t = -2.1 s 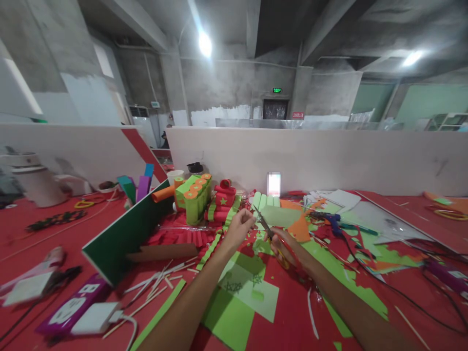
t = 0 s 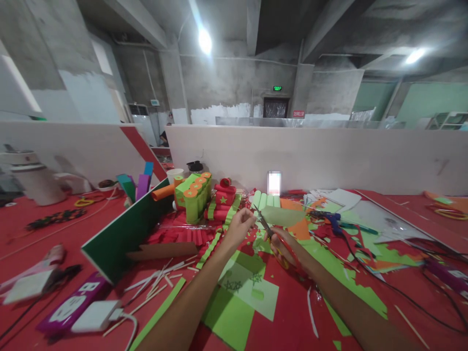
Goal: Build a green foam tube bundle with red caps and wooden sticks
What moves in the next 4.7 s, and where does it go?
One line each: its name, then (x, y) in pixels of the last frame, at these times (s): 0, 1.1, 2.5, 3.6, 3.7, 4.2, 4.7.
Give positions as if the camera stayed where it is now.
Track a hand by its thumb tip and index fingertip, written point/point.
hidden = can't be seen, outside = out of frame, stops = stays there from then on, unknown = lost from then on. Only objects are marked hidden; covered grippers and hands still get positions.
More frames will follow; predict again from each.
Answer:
scissors with red and yellow handles: (273, 237) (272, 235) (287, 224) (274, 234) stops
small green star cutout: (256, 214) (255, 215) (269, 231) (258, 220) stops
left hand: (257, 217)/(253, 220) (256, 218)/(252, 221) (271, 232)/(267, 233) (260, 218)/(255, 222) stops
right hand: (273, 235)/(266, 242) (267, 236)/(268, 243) (275, 229)/(277, 222) (268, 233)/(266, 238) stops

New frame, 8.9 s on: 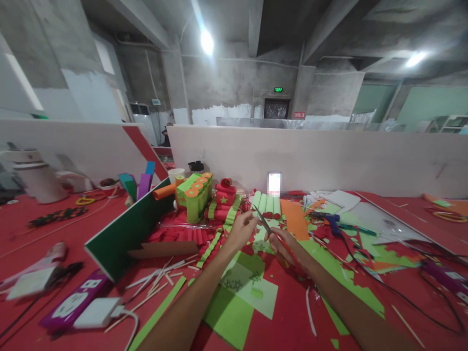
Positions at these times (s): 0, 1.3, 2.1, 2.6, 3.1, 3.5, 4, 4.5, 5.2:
scissors with red and yellow handles: (273, 235) (281, 228) (285, 226) (278, 228) (274, 232) (271, 235) stops
small green star cutout: (257, 216) (267, 229) (269, 229) (263, 223) (252, 215) (256, 215) stops
left hand: (260, 218)/(259, 225) (264, 232)/(265, 238) (269, 234)/(267, 238) (262, 221)/(261, 226) (253, 211)/(251, 216) (258, 215)/(255, 220) stops
right hand: (270, 235)/(270, 244) (271, 232)/(273, 229) (272, 231)/(276, 222) (270, 235)/(272, 229) unknown

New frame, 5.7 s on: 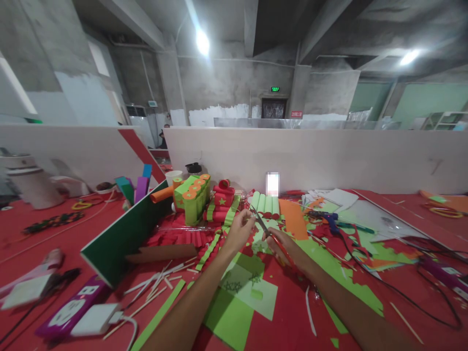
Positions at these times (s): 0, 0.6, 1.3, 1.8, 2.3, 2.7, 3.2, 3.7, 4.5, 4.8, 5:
scissors with red and yellow handles: (270, 236) (271, 235) (270, 236) (270, 235) (270, 235) (270, 235) (270, 235) (283, 227) (280, 229) (284, 227) (286, 224)
small green star cutout: (254, 217) (254, 218) (254, 216) (256, 216) (256, 217) (256, 217) (256, 217) (267, 232) (245, 281) (238, 286) (238, 285)
left hand: (256, 217)/(254, 221) (256, 217)/(254, 222) (256, 216)/(254, 222) (259, 218)/(257, 225) (257, 217)/(258, 225) (257, 218)/(259, 226) (257, 218)/(259, 226) (266, 232)/(265, 238) (245, 280)/(247, 281) (238, 287)/(238, 285) (239, 284)/(235, 281)
right hand: (266, 240)/(266, 244) (266, 240)/(268, 245) (266, 239)/(268, 245) (268, 237)/(266, 244) (268, 239)/(267, 244) (266, 239)/(270, 246) (266, 239)/(266, 244) (270, 234)/(272, 225) (271, 240)/(271, 230) (274, 234)/(274, 224) (277, 231)/(277, 222)

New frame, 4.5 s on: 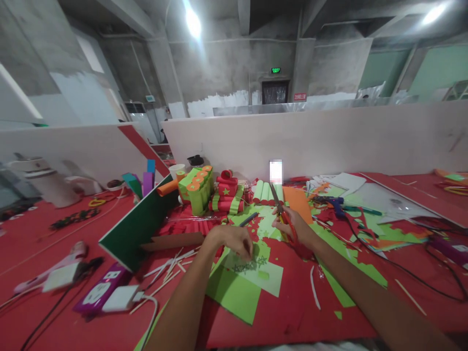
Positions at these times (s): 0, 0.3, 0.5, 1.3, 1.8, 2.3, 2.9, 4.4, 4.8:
scissors with red and yellow handles: (282, 214) (286, 212) (289, 210) (295, 208) (311, 220) (316, 225) stops
pale green sheet scrap: (268, 227) (268, 227) (268, 227) (271, 221) (265, 221) (278, 221) (278, 229) (271, 234) (271, 234)
blue pen: (249, 219) (249, 219) (249, 219) hidden hidden hidden (252, 215) (282, 220) (281, 221)
left hand: (250, 262)/(253, 264) (244, 269)/(245, 267) (245, 266)/(242, 264) (267, 231)/(268, 221) (263, 226)/(269, 220) (269, 230)/(274, 216) (250, 221)/(256, 213) (262, 238)/(262, 227) (262, 238)/(263, 230)
right hand: (274, 226)/(275, 216) (278, 220)/(277, 210) (280, 217)/(280, 208) (298, 216)/(296, 209) (315, 226)/(312, 221) (291, 211)/(288, 201) (291, 222)/(284, 218) (271, 223)/(273, 225) (271, 226)/(272, 227)

